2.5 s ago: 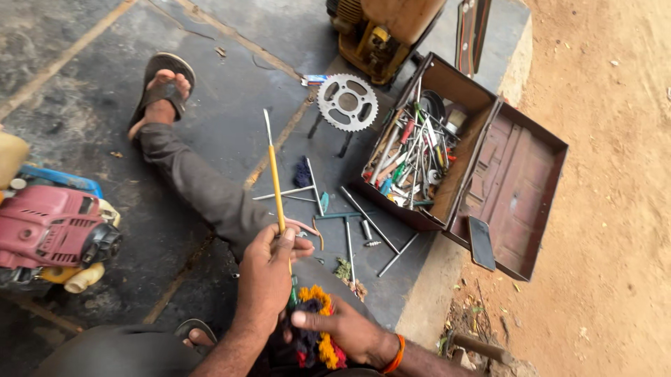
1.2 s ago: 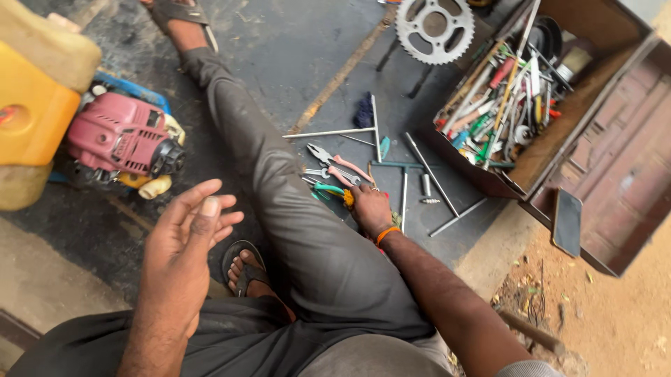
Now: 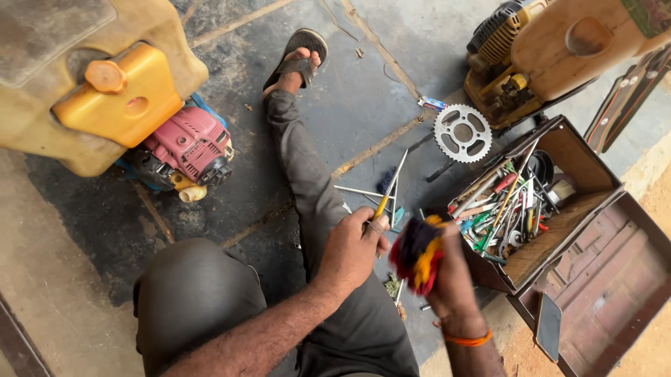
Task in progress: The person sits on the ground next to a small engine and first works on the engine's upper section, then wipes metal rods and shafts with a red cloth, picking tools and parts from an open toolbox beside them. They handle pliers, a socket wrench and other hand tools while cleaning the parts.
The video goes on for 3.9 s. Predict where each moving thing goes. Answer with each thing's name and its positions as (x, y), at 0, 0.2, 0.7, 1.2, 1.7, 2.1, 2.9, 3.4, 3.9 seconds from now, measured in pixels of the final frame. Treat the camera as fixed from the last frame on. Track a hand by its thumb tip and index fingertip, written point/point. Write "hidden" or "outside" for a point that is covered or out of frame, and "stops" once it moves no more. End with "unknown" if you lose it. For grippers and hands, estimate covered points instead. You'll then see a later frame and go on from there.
red, yellow and navy cleaning cloth: (418, 254) (416, 219) (458, 231) (376, 314) (485, 254) (467, 302) (426, 229) (359, 263) (350, 285)
long yellow screwdriver with green handle: (382, 206) (385, 212) (395, 228) (376, 216) (512, 214) (504, 228) hidden hidden hidden
silver combination spanner: hidden hidden hidden hidden hidden (306, 292) (306, 292) (306, 292) (304, 254)
left hand: (386, 221)/(384, 234) (397, 240)/(393, 246) (390, 240)/(393, 250) (376, 228)/(381, 235) (343, 221)/(341, 210) (311, 222)/(321, 206) outside outside (312, 239)/(313, 237)
right hand: (434, 226)/(401, 224) (432, 205)/(413, 197) (480, 201)/(456, 205) (375, 281)/(362, 286) (495, 230)/(488, 240) (480, 276)/(473, 280) (416, 226)/(408, 214) (329, 268)/(334, 267) (333, 275)/(339, 260)

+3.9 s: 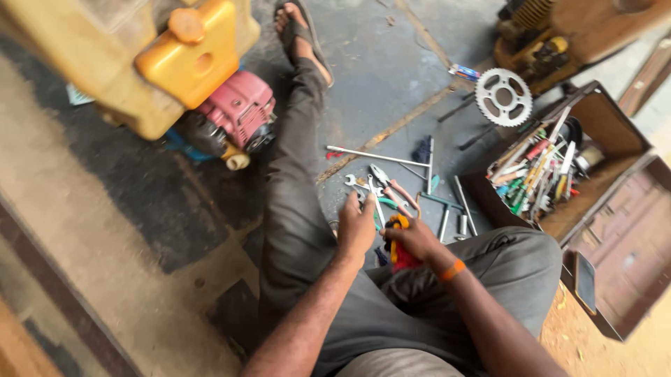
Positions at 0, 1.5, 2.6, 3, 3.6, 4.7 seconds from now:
red, yellow and navy cleaning cloth: (399, 244) (431, 235) (422, 254) (415, 276) (536, 218) (423, 188)
silver combination spanner: (376, 204) (483, 222) (409, 214) (434, 222) hidden hidden
silver T-handle socket wrench: (380, 157) (380, 157) (380, 157) (380, 157) (380, 157) (402, 167)
left hand: (371, 196)/(368, 195) (417, 255)/(420, 260) (356, 179)/(362, 181) (374, 204)/(376, 203) (367, 216)/(366, 218) (377, 215)/(376, 219)
right hand: (383, 235)/(386, 221) (439, 223)/(427, 225) (419, 240)/(408, 238) (405, 249)/(399, 254) (543, 186)/(543, 194) (412, 194)/(419, 189)

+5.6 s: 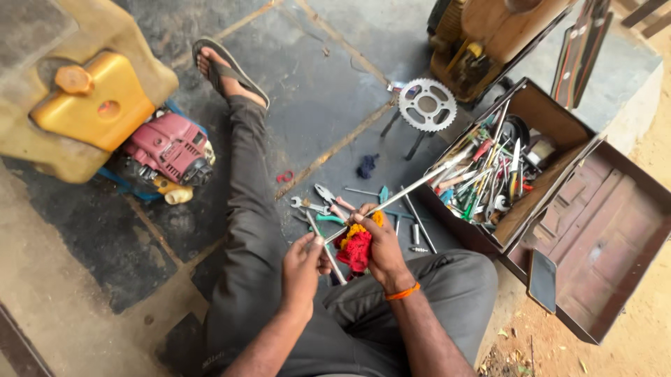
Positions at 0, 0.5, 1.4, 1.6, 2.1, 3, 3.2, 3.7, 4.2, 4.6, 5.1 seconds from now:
red, yellow and navy cleaning cloth: (359, 244) (338, 260) (418, 226) (332, 261) (432, 244) (350, 269) (353, 271) (383, 308) (359, 318) (425, 264) (510, 188)
silver T-handle socket wrench: (393, 199) (349, 221) (288, 242) (305, 246) (349, 257) (347, 232) (340, 232) (359, 257) (311, 268) (434, 222) (534, 163)
left hand: (320, 241)/(318, 235) (327, 255)/(319, 242) (278, 274)/(275, 272) (329, 278)/(324, 271) (338, 269)/(348, 288) (343, 239)/(359, 253) (351, 237)/(348, 246) (354, 233)/(365, 243) (316, 225)/(334, 238) (344, 282)/(346, 265) (246, 290)/(210, 276)
right hand: (357, 217)/(358, 215) (329, 228)/(323, 231) (458, 203)/(426, 200) (340, 236)/(347, 213) (448, 212)/(426, 211) (350, 282)/(354, 244) (352, 284)/(357, 245) (377, 304)/(365, 288) (367, 273)/(351, 286) (426, 236)/(415, 236) (508, 170)/(517, 177)

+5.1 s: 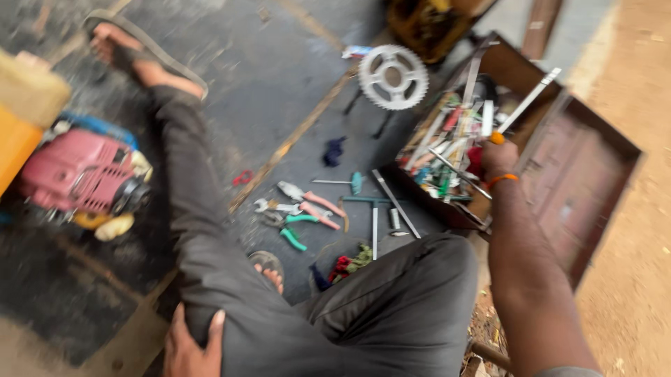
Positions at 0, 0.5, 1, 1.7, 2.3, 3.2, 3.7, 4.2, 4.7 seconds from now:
red, yellow and navy cleaning cloth: (482, 154) (413, 205) (401, 218) (375, 243) (404, 191) (407, 211) (366, 301) (427, 310) (408, 306)
silver T-handle socket wrench: (505, 126) (465, 139) stops
silver T-handle socket wrench: (396, 204) (396, 204) (386, 196) (373, 246) (361, 275) (357, 330) (313, 299) (377, 340) (250, 281)
left hand: (221, 317)/(176, 308) (219, 313)/(172, 305) (223, 307)/(179, 301) (326, 285)/(320, 258) (300, 322)/(308, 326) (332, 320)/(354, 325) (343, 308)/(349, 295) (373, 330)/(352, 307) (264, 291)/(256, 294)
right hand: (480, 136)/(488, 141) (405, 195)/(412, 197) (389, 203)/(395, 202) (373, 209)/(368, 215) (419, 174)/(410, 174) (416, 192)/(410, 182) (365, 300)/(358, 266) (417, 303)/(403, 264) (409, 305)/(397, 292)

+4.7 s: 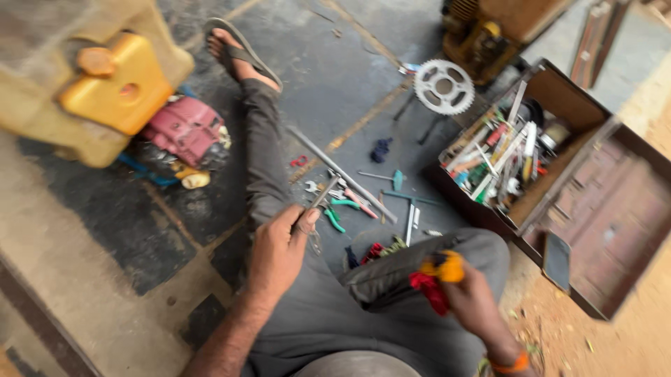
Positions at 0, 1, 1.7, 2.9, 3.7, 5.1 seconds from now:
red, yellow and navy cleaning cloth: (438, 279) (528, 194) (427, 236) (459, 212) (401, 227) (356, 242)
silver T-handle socket wrench: (317, 203) (566, 150) (517, 165) stops
T-wrench with teal handle: (409, 224) (409, 224) (409, 224) (409, 224) (401, 204) (267, 297)
left hand: (323, 217)/(314, 225) (288, 238)/(250, 211) (290, 232)/(245, 208) (290, 233)/(248, 210) (293, 228)/(254, 205) (346, 219)/(347, 231)
right hand: (439, 277)/(429, 265) (529, 176)/(530, 168) (415, 227)/(433, 224) (458, 204)/(466, 209) (396, 213)/(402, 207) (356, 257)/(360, 219)

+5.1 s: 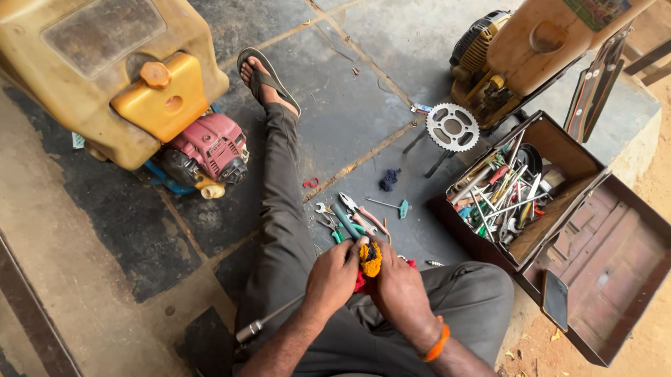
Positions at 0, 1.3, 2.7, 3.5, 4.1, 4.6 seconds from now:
red, yellow and navy cleaning cloth: (368, 264) (372, 261) (370, 257) (413, 328) (498, 253) (516, 221)
T-wrench with teal handle: (288, 306) (308, 271) (348, 211) (352, 222) (512, 244) (516, 200)
left hand: (362, 241)/(360, 253) (377, 261)/(371, 257) (315, 202)/(325, 223) (331, 184)/(344, 206) (309, 267)/(292, 241) (277, 286)/(240, 271)
right hand: (367, 279)/(374, 242) (375, 238)/(363, 238) (353, 279)/(352, 265) (414, 291)/(391, 302) (506, 222)/(493, 223) (511, 212)/(524, 216)

